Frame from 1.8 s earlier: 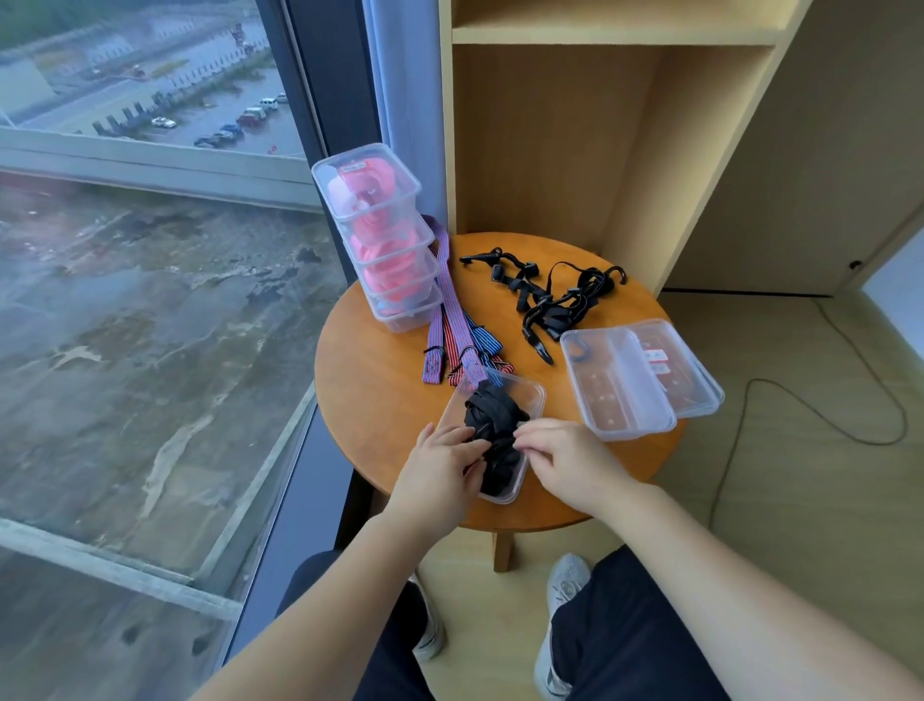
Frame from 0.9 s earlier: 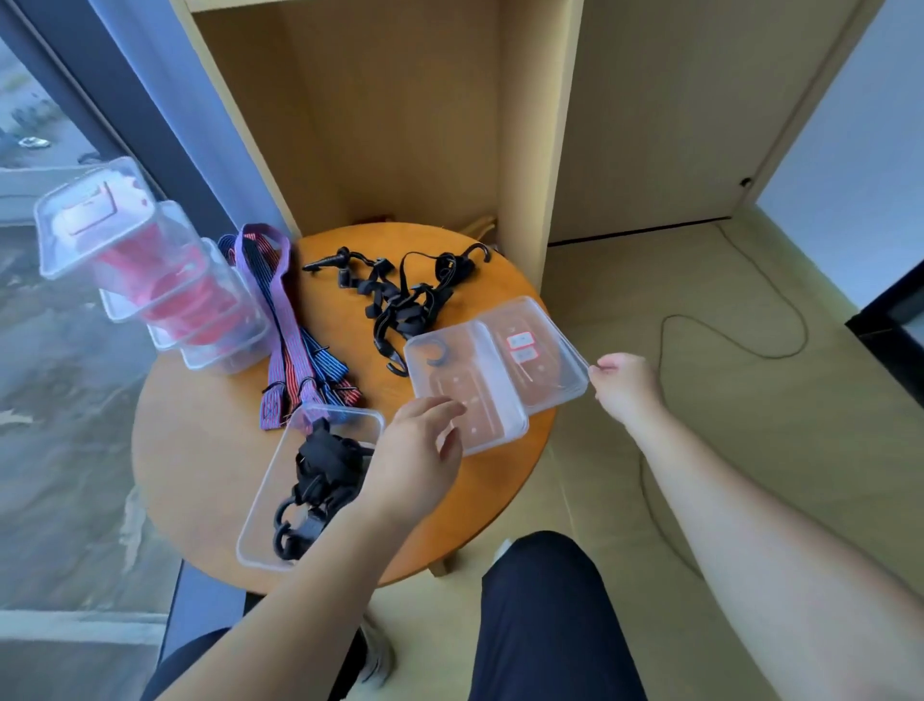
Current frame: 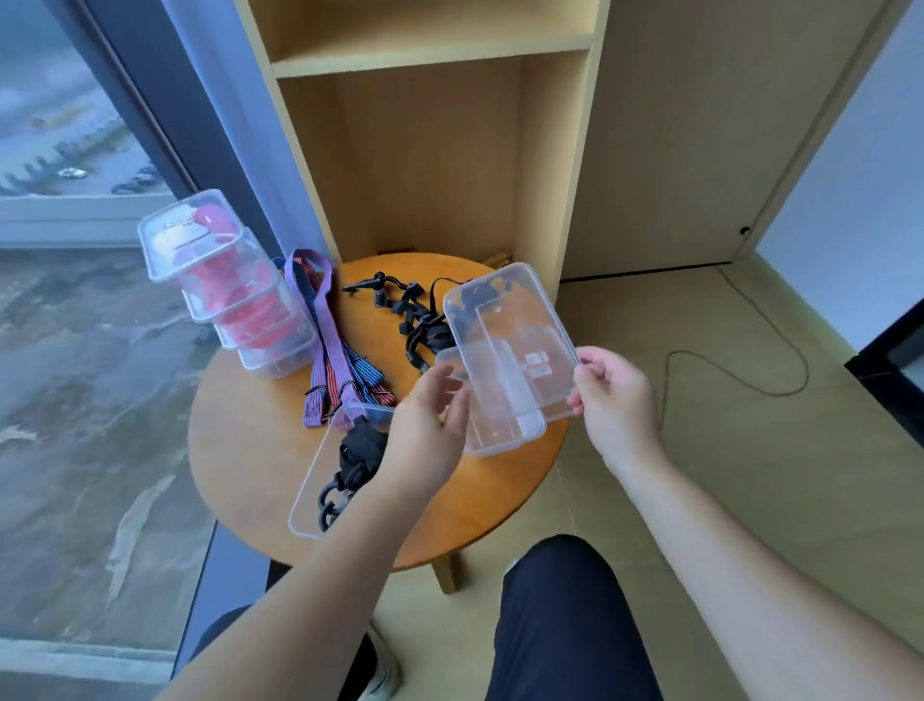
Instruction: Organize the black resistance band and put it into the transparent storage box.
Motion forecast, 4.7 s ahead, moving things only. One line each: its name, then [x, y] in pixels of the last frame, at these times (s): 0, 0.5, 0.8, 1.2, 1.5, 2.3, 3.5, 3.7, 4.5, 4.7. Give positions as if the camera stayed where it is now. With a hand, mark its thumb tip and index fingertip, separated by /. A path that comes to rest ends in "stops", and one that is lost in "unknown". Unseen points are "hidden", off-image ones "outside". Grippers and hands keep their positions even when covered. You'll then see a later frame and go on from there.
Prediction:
transparent storage box: [341, 471] [341, 471] [341, 471] [341, 471] [348, 485] [363, 477] [372, 483] stops
transparent box lid: [511, 344] [377, 472] [364, 478] [362, 471] [360, 477] [366, 473] [365, 476] [362, 480] stops
left hand: [459, 389]/[452, 366] [314, 499]/[315, 457] [295, 492]/[305, 457] [305, 491]/[313, 469] [298, 494]/[316, 471] [315, 490]/[317, 447] [337, 463]/[338, 417] [337, 470]/[331, 419] [342, 462]/[333, 419] [342, 464]/[335, 418]
right hand: [583, 367]/[570, 352] [416, 475]/[424, 441] [398, 481]/[418, 434] [399, 462]/[417, 420] [383, 454]/[378, 395] [369, 425]/[388, 396] [366, 433]/[374, 393] [379, 446]/[397, 404] [375, 460]/[396, 417] [375, 460]/[396, 415]

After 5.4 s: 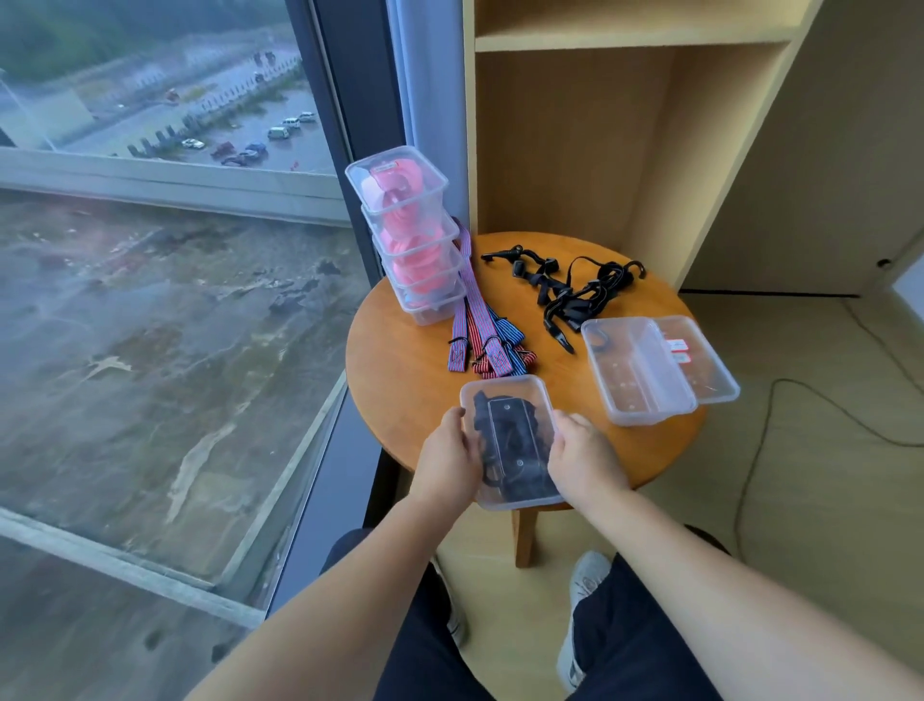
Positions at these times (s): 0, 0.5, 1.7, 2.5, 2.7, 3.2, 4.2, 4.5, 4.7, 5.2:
transparent storage box: [511, 444] [436, 428] [405, 351] stops
transparent box lid: [511, 441] [432, 423] [403, 344] [410, 349] stops
transparent storage box: [637, 370] [637, 370] [637, 370] [639, 378] [646, 375] [661, 351] [529, 420] [535, 373] stops
left hand: [474, 428]/[465, 408] [395, 421]/[401, 415] [402, 345]/[400, 330] [493, 400]/[503, 385] [500, 411]/[512, 396] [507, 401]/[514, 388] [486, 423]/[482, 421] [490, 380]/[482, 352] [490, 360]/[491, 339] [493, 335]/[503, 317]
right hand: [564, 433]/[554, 405] [484, 431]/[467, 418] [523, 349]/[520, 349] [648, 436]/[633, 446] [637, 426]/[630, 438] [641, 395]/[647, 411] [556, 439]/[548, 403] [575, 373]/[568, 365] [571, 352]/[563, 351] [588, 334]/[571, 346]

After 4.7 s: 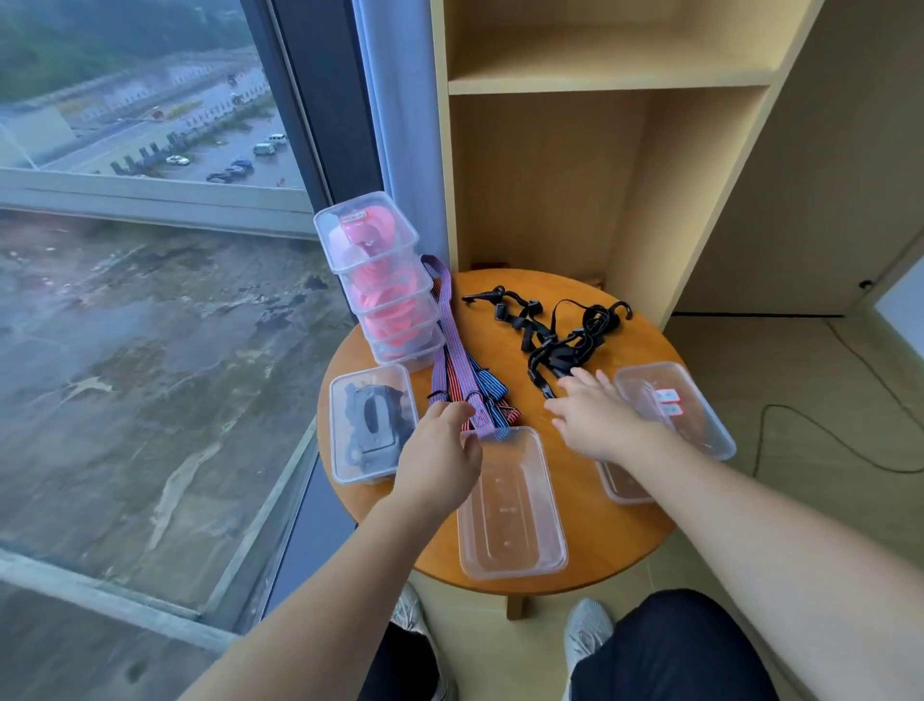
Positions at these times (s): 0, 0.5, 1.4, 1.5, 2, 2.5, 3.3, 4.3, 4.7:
black resistance band with hooks: [582, 338] [579, 338] [558, 288] [549, 274] [532, 246] [632, 236] [526, 209] [558, 256] [547, 280]
left hand: [469, 431]/[470, 404] [472, 401]/[483, 379] [584, 122]/[589, 123] [583, 107]/[585, 111] outside/[519, 13] [462, 40]/[474, 96] [467, 18]/[488, 9] [517, 116]/[485, 52] [457, 120]/[457, 142]
right hand: [556, 414]/[548, 409] [574, 390]/[556, 400] [605, 115]/[588, 71] [595, 122]/[585, 84] [534, 155]/[532, 146] [561, 107]/[531, 91] [518, 87]/[507, 73] [552, 8]/[553, 69] [528, 10]/[513, 102]

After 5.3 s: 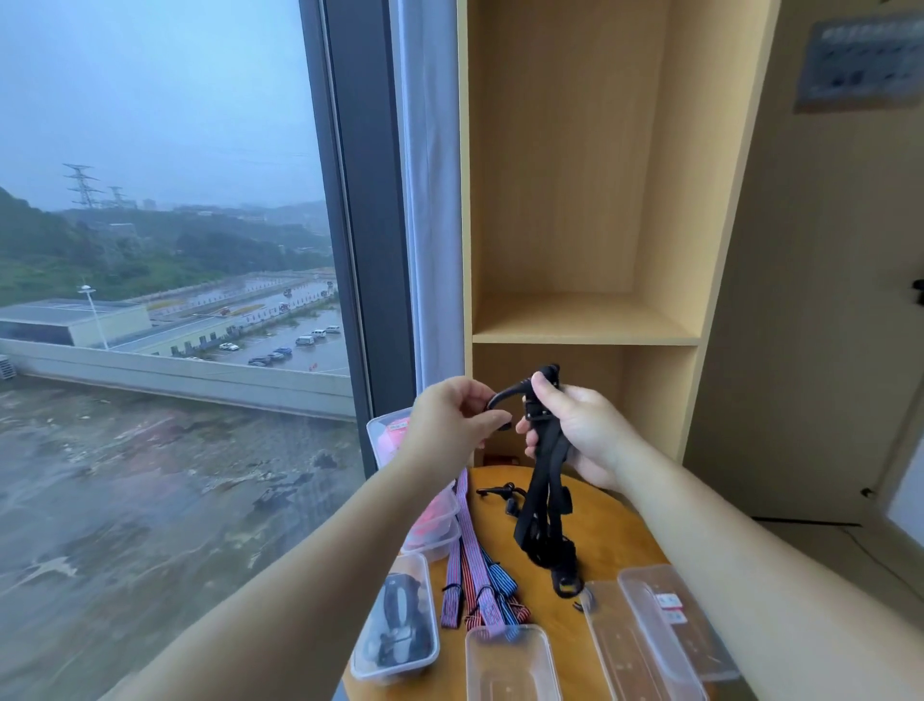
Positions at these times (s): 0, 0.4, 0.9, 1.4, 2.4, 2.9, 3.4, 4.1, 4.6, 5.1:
black resistance band with hooks: [546, 480] [547, 507] [560, 490] [555, 505] [548, 478] [568, 468] [560, 491] [559, 489] [565, 485] [552, 488]
left hand: [506, 414]/[498, 407] [519, 425]/[513, 432] [523, 423]/[527, 442] [499, 443]/[485, 452] [502, 450]/[487, 443] [518, 450]/[521, 455] [521, 464]/[497, 467] [515, 481]/[505, 480] [523, 473]/[516, 479] [512, 477]/[493, 490]
right hand: [526, 375]/[519, 402] [533, 383]/[529, 409] [547, 382]/[535, 398] [530, 410]/[524, 445] [519, 457]/[517, 447] [544, 406]/[538, 426] [524, 428]/[521, 461] [522, 430]/[518, 466] [543, 417]/[527, 449] [538, 420]/[515, 467]

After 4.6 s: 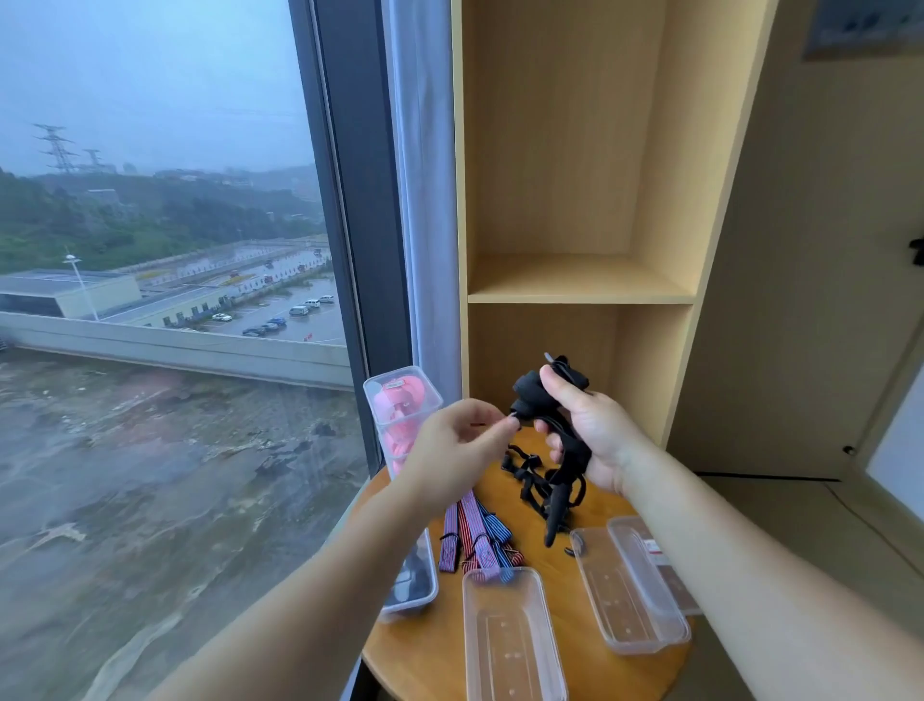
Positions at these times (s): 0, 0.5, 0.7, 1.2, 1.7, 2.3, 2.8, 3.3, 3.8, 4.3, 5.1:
black resistance band with hooks: [557, 431] [545, 434] [551, 435] [550, 426] [529, 433] [523, 448] [521, 442] [506, 442] [509, 470] [507, 477] [525, 581]
left hand: [516, 420]/[510, 426] [506, 426]/[487, 437] [502, 432]/[485, 445] [514, 422]/[520, 433] [489, 436]/[479, 425] [476, 433]/[489, 421] [485, 450]/[496, 441] [478, 442]/[470, 419] [477, 470]/[492, 438] [488, 454]/[487, 438] [495, 535]/[520, 517]
right hand: [537, 365]/[520, 399] [532, 368]/[509, 415] [523, 376]/[519, 412] [531, 370]/[525, 410] [524, 476]/[505, 441] [555, 488]/[524, 456] [519, 436]/[527, 424] [515, 404]/[513, 407] [523, 433]/[509, 430] [529, 410]/[509, 408] [514, 502]/[500, 501]

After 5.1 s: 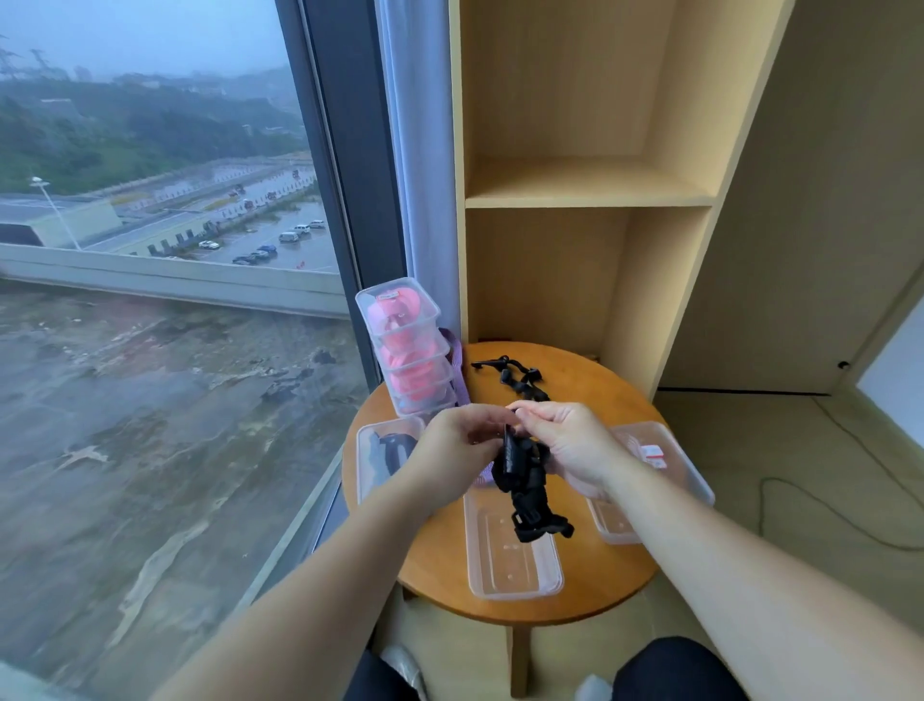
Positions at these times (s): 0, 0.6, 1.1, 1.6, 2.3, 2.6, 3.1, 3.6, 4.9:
black resistance band with hooks: [525, 484] [511, 538] [520, 543] [516, 505] stops
black resistance band with hooks: [518, 380] [518, 380] [518, 380] [518, 380] [524, 376] [522, 374] [531, 341] [569, 241] [551, 205]
left hand: [495, 443]/[521, 424] [482, 508]/[510, 496] [500, 525]/[511, 513] [484, 517]/[497, 519] [497, 430]/[512, 426] [501, 425]/[515, 421] [515, 377]/[521, 367] [539, 119]/[537, 91] [483, 74]/[473, 57]
right hand: [515, 412]/[500, 410] [495, 543]/[512, 481] [511, 529]/[517, 501] [517, 508]/[512, 494] [565, 435]/[571, 435] [562, 449]/[568, 438] [568, 346]/[554, 348] [594, 77]/[565, 67] [505, 246]/[506, 208]

